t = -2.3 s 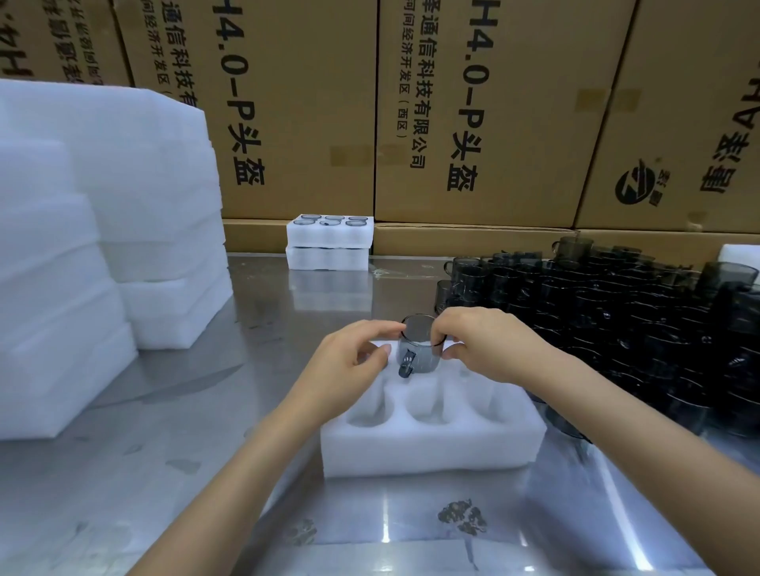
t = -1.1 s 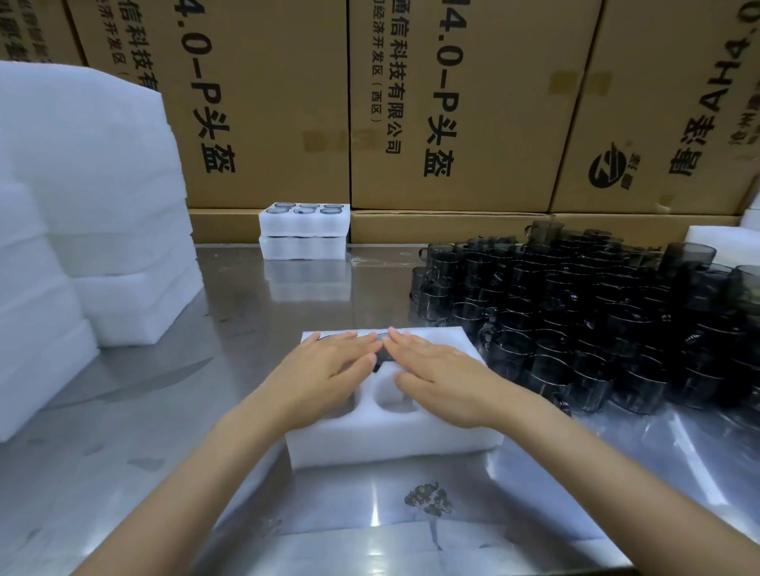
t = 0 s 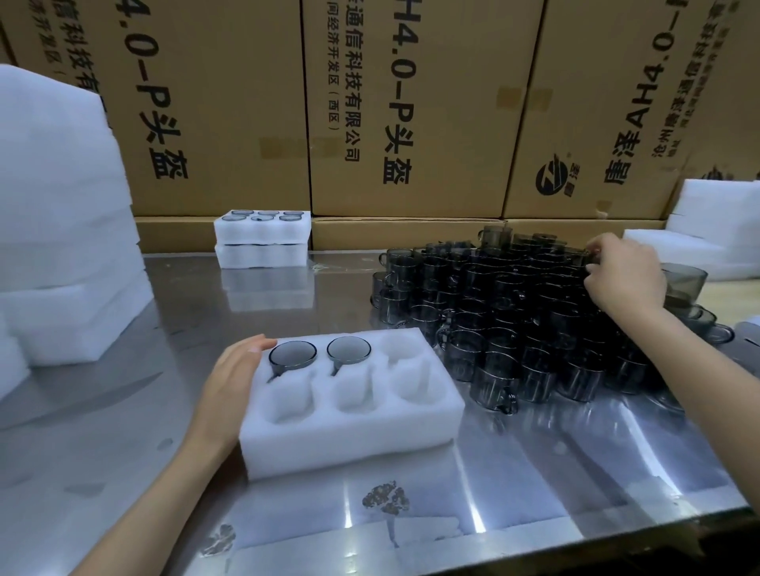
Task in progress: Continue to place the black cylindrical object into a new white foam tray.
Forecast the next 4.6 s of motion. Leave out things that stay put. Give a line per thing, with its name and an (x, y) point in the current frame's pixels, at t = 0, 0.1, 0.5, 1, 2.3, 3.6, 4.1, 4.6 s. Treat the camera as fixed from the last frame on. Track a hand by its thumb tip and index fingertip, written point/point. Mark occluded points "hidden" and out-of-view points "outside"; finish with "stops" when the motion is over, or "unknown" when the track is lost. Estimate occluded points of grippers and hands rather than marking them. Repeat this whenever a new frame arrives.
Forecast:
dark glass mug: (600, 261) (563, 252) (407, 319) (398, 340) (392, 346) (400, 347) stops
dark glass mug: (682, 286) (682, 286) (682, 286) (682, 286) (682, 286) (672, 278) (424, 355) (283, 377)
left hand: (259, 353)/(283, 342) (257, 348)/(283, 342) (255, 351)/(282, 341) (254, 348)/(281, 340) (398, 376)/(396, 327) (245, 358)/(260, 350) (292, 350)/(308, 342) (309, 394)/(298, 346)
right hand: (592, 266)/(595, 245) (568, 258)/(562, 231) (431, 310)/(416, 316) (433, 318)/(416, 334) (389, 359)/(390, 324) (645, 279)/(654, 264) (407, 323)/(429, 352) (265, 354)/(275, 362)

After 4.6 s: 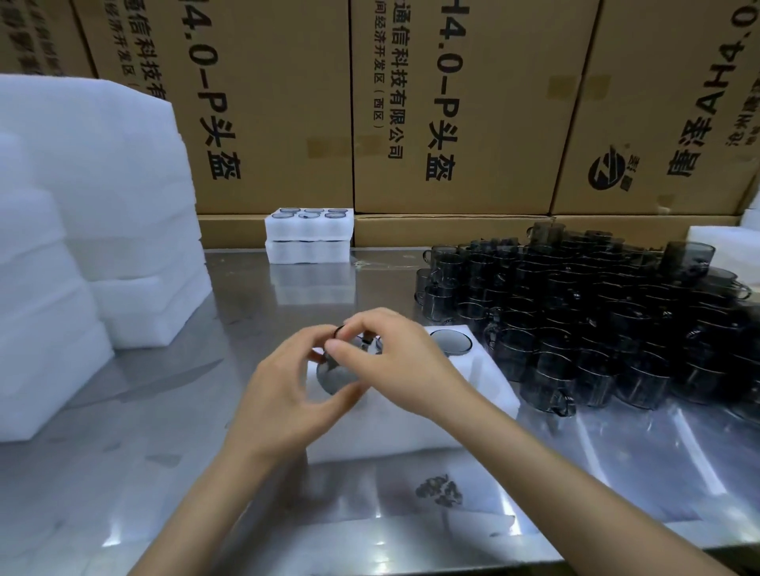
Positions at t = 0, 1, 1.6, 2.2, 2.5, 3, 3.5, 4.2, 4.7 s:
dark glass mug: (344, 366) (342, 397) (348, 391) stops
dark glass mug: (686, 262) (686, 262) (686, 262) (678, 257) (626, 226) (404, 365) (411, 373) (415, 377) (418, 391)
left hand: (368, 384)/(357, 337) (350, 440)/(347, 368) (339, 347)/(358, 340) (280, 322)/(312, 336) (284, 323)/(314, 334) (296, 324)/(320, 315) (347, 355)/(363, 339) (413, 380)/(412, 383) (428, 441)/(412, 388)
right hand: (326, 344)/(334, 352) (341, 418)/(337, 366) (527, 239)/(517, 232) (663, 259)/(685, 256) (624, 237)/(632, 224) (436, 368)/(429, 371) (447, 348)/(431, 366) (452, 364)/(423, 352) (424, 376)/(399, 348)

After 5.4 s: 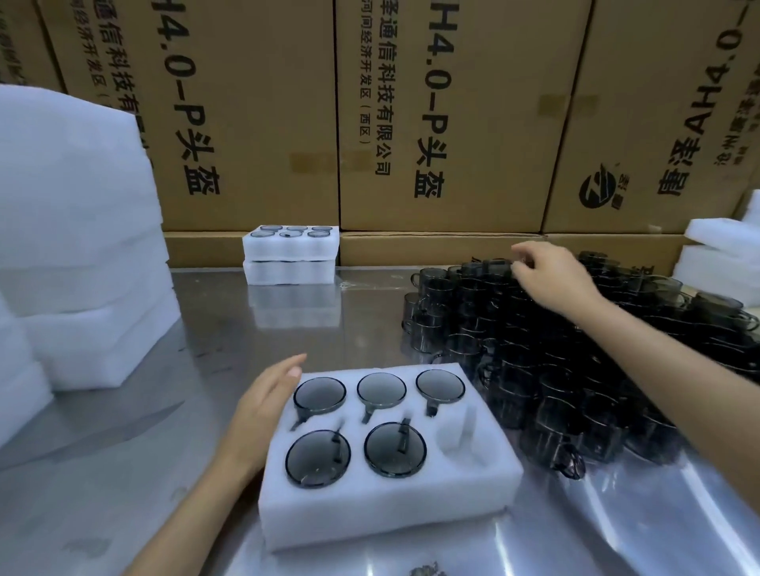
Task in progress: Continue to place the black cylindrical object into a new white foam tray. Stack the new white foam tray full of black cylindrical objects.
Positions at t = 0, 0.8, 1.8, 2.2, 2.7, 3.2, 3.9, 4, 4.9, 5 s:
white foam tray: (386, 451) (386, 451) (386, 451) (386, 451) (388, 451) (310, 371) (309, 221) (302, 202) (286, 215) (287, 215)
dark glass mug: (381, 391) (381, 391) (381, 391) (381, 391) (380, 394) (311, 326) (310, 195) (306, 179) (288, 200) (288, 199)
dark glass mug: (439, 387) (439, 387) (439, 387) (439, 387) (440, 388) (367, 331) (348, 202) (340, 185) (314, 200) (314, 199)
dark glass mug: (317, 458) (317, 458) (317, 458) (317, 458) (317, 459) (237, 367) (264, 201) (262, 180) (258, 204) (258, 205)
dark glass mug: (394, 449) (394, 449) (394, 449) (394, 449) (395, 449) (309, 371) (307, 207) (300, 187) (285, 203) (285, 204)
dark glass mug: (531, 253) (514, 249) (469, 451) (465, 450) (465, 449) (365, 376) (341, 208) (331, 191) (310, 203) (310, 204)
dark glass mug: (319, 395) (319, 395) (319, 395) (319, 395) (318, 398) (254, 319) (277, 192) (276, 174) (265, 200) (266, 200)
left hand: (305, 368)/(314, 356) (307, 383)/(320, 383) (309, 382)/(319, 386) (310, 382)/(318, 388) (292, 406)/(306, 398) (234, 371)/(225, 324) (235, 300)/(240, 294) (242, 291)/(239, 284) (262, 277)/(250, 263) (263, 276)/(256, 263)
right hand: (514, 260)/(511, 245) (509, 241)/(523, 247) (437, 452)/(460, 456) (418, 431)/(412, 376) (448, 421)/(461, 373) (389, 372)/(394, 342) (358, 219)/(357, 224) (347, 197)/(347, 207) (328, 202)/(329, 215) (329, 203)/(331, 218)

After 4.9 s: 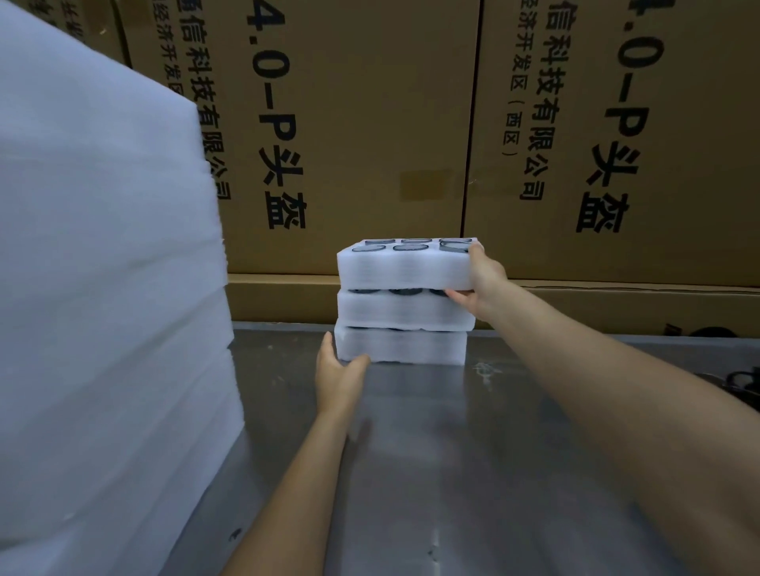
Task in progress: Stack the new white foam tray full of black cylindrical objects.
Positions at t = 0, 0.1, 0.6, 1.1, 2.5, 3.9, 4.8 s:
left hand: (364, 358)/(346, 332) (366, 357)/(357, 336) (366, 351)/(339, 321) (362, 354)/(349, 319) (369, 348)/(341, 303) outside unknown
right hand: (469, 243)/(464, 262) (471, 244)/(465, 266) (440, 309)/(472, 308) (445, 314)/(459, 307) (440, 299)/(471, 286) outside outside

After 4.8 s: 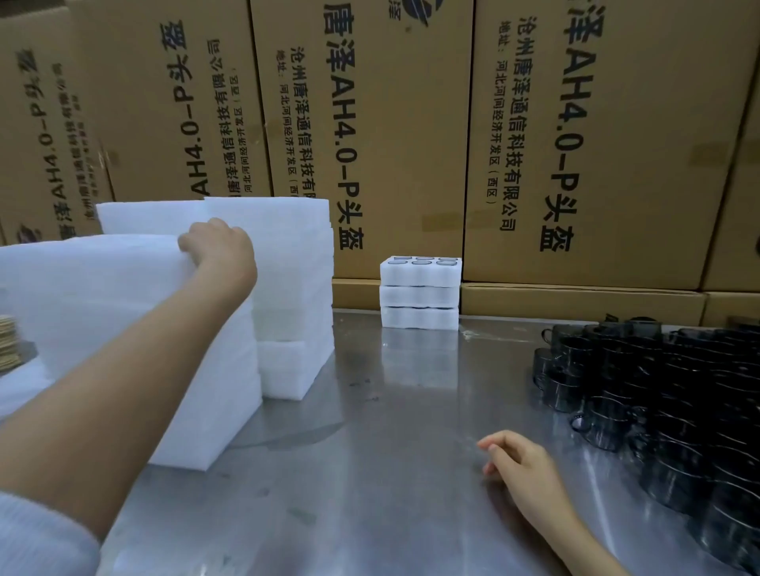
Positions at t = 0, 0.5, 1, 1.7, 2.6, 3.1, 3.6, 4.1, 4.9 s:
white foam tray: (107, 273) (433, 361) (528, 490) (534, 475) stops
dark glass mug: hidden hidden hidden (578, 349) (471, 413) (463, 423) (465, 431) (467, 423) (467, 423)
left hand: (225, 264)/(221, 247) (461, 437)/(517, 385) (375, 512)/(416, 519) (434, 410)/(440, 400) (438, 400)/(452, 405) (435, 401)/(456, 409) (455, 414)/(461, 398) (434, 399)/(448, 399) (447, 407)/(452, 403)
right hand: (491, 452)/(477, 454) (508, 448)/(495, 450) (606, 443)/(565, 445) (582, 339)/(582, 324) (479, 411)/(475, 410) (465, 415)/(448, 416) (469, 439)/(447, 412) (523, 379)/(514, 368) (599, 343)/(600, 345)

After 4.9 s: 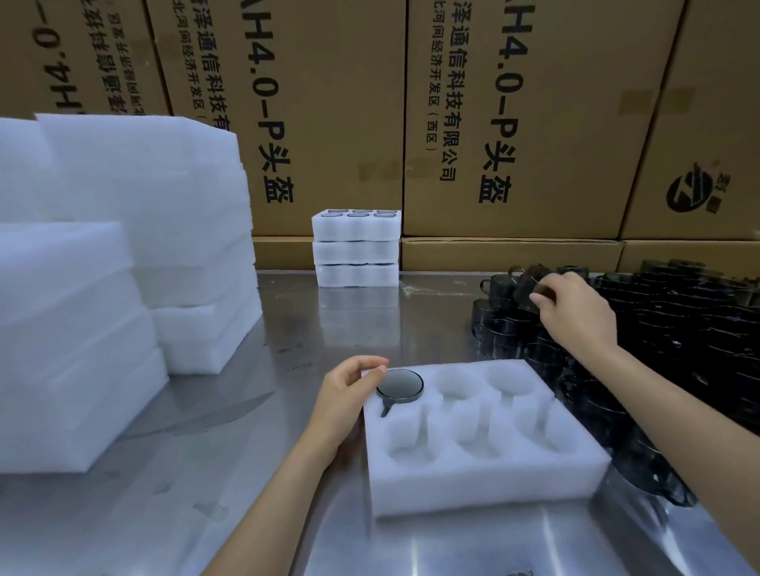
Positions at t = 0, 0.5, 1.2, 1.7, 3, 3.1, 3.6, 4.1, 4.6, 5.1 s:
dark glass mug: (534, 289) (464, 362) (447, 365) (443, 372) (443, 380) (443, 380) (443, 380) (443, 380) (443, 380) hidden
dark glass mug: hidden hidden hidden hidden (604, 302) (609, 300) (605, 305) (503, 367) (499, 371) (499, 375)
left hand: (383, 367)/(388, 362) (390, 365)/(389, 358) (381, 382)/(398, 359) (375, 359)/(392, 329) (352, 361)/(371, 355) (349, 362)/(372, 355) (354, 365)/(378, 358) (360, 366)/(381, 361) (369, 360)/(385, 362) (485, 401)/(497, 348)
right hand: (536, 289)/(537, 291) (471, 375)/(476, 373) (450, 371)/(444, 375) (451, 373)/(433, 363) (584, 304)/(601, 284) (588, 310)/(606, 297) (592, 313)/(595, 312) (524, 377)/(519, 378) (521, 370)/(508, 377) (518, 392)/(488, 346)

